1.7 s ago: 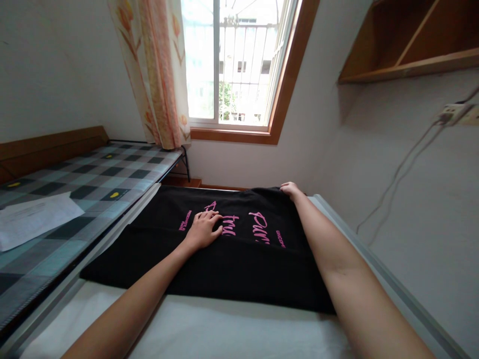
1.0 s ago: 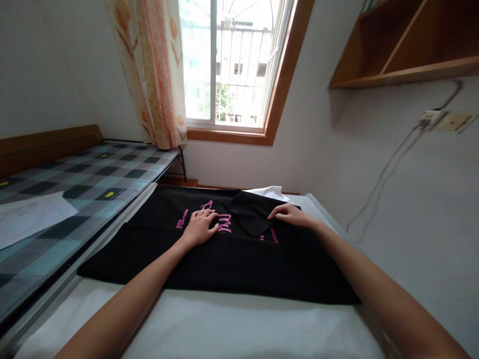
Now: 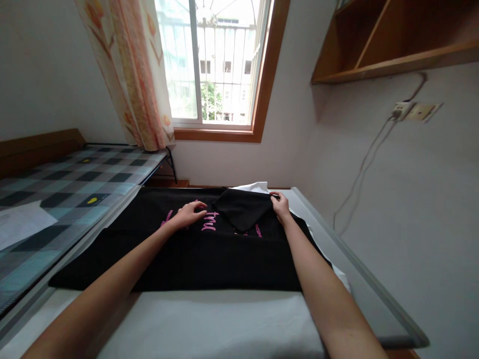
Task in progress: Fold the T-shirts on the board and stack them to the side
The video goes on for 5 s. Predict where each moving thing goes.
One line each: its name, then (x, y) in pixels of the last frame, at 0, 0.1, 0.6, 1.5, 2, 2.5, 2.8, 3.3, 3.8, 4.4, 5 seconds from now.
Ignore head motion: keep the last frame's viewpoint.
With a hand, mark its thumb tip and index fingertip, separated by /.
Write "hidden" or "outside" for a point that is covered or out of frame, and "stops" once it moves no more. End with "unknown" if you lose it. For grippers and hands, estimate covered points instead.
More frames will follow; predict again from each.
black T-shirt with pink lettering: (204, 237) (204, 236) (209, 241) (207, 239) (208, 237) (208, 238) (208, 238) (208, 238) (213, 241) (208, 239) (208, 238)
left hand: (208, 211)/(208, 208) (215, 204)/(215, 200) (232, 189)/(231, 186) (230, 195)/(232, 187) (230, 197)/(233, 186) (230, 196)/(230, 188) (231, 196)/(232, 190) (228, 196)/(230, 190) (250, 209)/(247, 195) (194, 191)/(196, 188) (163, 196)/(167, 193)
right hand: (270, 195)/(269, 194) (272, 193)/(270, 193) (271, 198)/(269, 193) (268, 204)/(265, 197) (266, 198)/(270, 187) (265, 202)/(272, 194) (253, 231)/(249, 222) (250, 215)/(252, 215) unknown

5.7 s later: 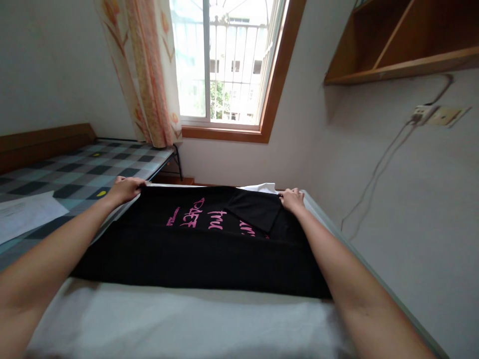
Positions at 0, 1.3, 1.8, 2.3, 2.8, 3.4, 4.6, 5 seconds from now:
black T-shirt with pink lettering: (212, 236) (213, 245) (215, 246) (215, 246) (207, 242) (205, 242) (212, 248) (212, 247)
left hand: (141, 190)/(146, 189) (106, 228)/(116, 227) (149, 238)/(157, 236) (192, 240)/(192, 237) (250, 232)/(250, 232) (245, 238)/(247, 238) (111, 230)/(123, 223) (107, 243)/(120, 237)
right hand: (280, 197)/(277, 195) (312, 238)/(305, 239) (290, 239)/(286, 236) (302, 244)/(298, 238) (308, 236)/(304, 235) (307, 241)/(302, 241) (315, 247)/(309, 241) (322, 249)/(316, 248)

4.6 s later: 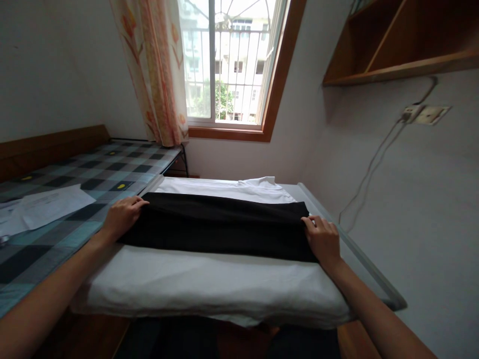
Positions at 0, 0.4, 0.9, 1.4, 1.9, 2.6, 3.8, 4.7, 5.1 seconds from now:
black T-shirt with pink lettering: (221, 225) (220, 225) (216, 225) (217, 226) (219, 227) (219, 227) (221, 207) stops
left hand: (140, 209)/(148, 206) (136, 220)/(144, 217) (139, 224)/(145, 218) (179, 219)/(181, 217) (220, 211)/(220, 199) (180, 197)/(179, 197) (171, 180)/(167, 180) (213, 207)/(212, 202) (211, 210)/(213, 209)
right hand: (306, 225)/(302, 221) (312, 227)/(308, 227) (321, 217)/(318, 219) (308, 237)/(300, 231) (268, 211)/(272, 202) (289, 206)/(289, 202) (287, 184)/(290, 182) (266, 210)/(263, 205) (288, 208)/(282, 207)

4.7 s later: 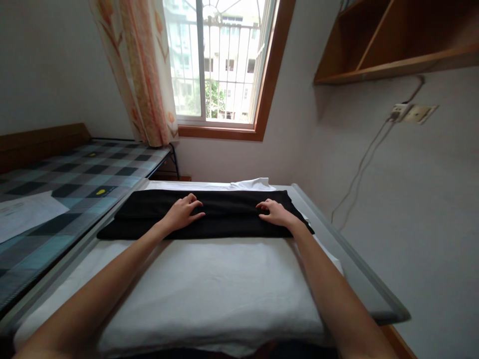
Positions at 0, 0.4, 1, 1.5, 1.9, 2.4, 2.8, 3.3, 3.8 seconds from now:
left hand: (203, 215)/(201, 208) (200, 217)/(202, 216) (194, 215)/(201, 214) (195, 216)/(202, 215) (186, 217)/(194, 215) (158, 213)/(164, 213) (160, 220)/(163, 216) (176, 207)/(173, 198) (166, 202)/(158, 195)
right hand: (260, 215)/(256, 210) (283, 212)/(277, 210) (287, 208)/(281, 207) (262, 207)/(257, 206) (279, 212)/(276, 208) (289, 207)/(284, 206) (289, 208)/(283, 208) (253, 210)/(255, 200) (260, 209)/(267, 200)

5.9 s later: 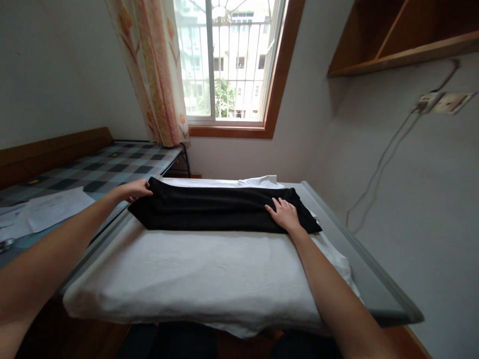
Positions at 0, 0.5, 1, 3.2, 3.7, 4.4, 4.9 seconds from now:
black T-shirt with pink lettering: (223, 209) (236, 209) (241, 209) (240, 209) (240, 209) (231, 208) (224, 210)
left hand: (157, 194)/(153, 189) (197, 207)/(198, 195) (215, 204)/(211, 200) (221, 205)/(218, 202) stops
right hand: (266, 205)/(273, 199) (267, 206)/(273, 199) (267, 206)/(274, 199) (294, 199)/(301, 207) (296, 203)/(301, 206) (269, 186)/(270, 176) (244, 196)/(244, 193)

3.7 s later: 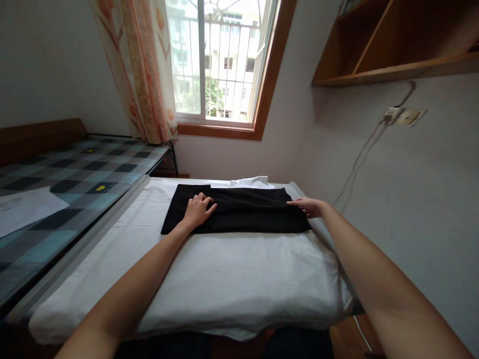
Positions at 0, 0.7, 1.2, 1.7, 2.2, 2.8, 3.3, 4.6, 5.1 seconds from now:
black T-shirt with pink lettering: (234, 209) (225, 209) (218, 211) (217, 211) (213, 204) (211, 206) (210, 207) (216, 208) (218, 207)
left hand: (216, 205)/(212, 203) (215, 206)/(212, 204) (214, 206)/(212, 204) (214, 206)/(212, 204) (238, 220)/(238, 212) (239, 223)/(243, 221) (234, 226)/(237, 224) (212, 214)/(209, 213) (221, 213)/(219, 213)
right hand: (287, 203)/(291, 205) (263, 186)/(263, 177) (238, 196)/(238, 193) (222, 203)/(232, 198) (234, 193)/(234, 192) (235, 188)/(238, 185) (229, 187)/(231, 184) (207, 191)/(210, 189) (220, 183)/(221, 182)

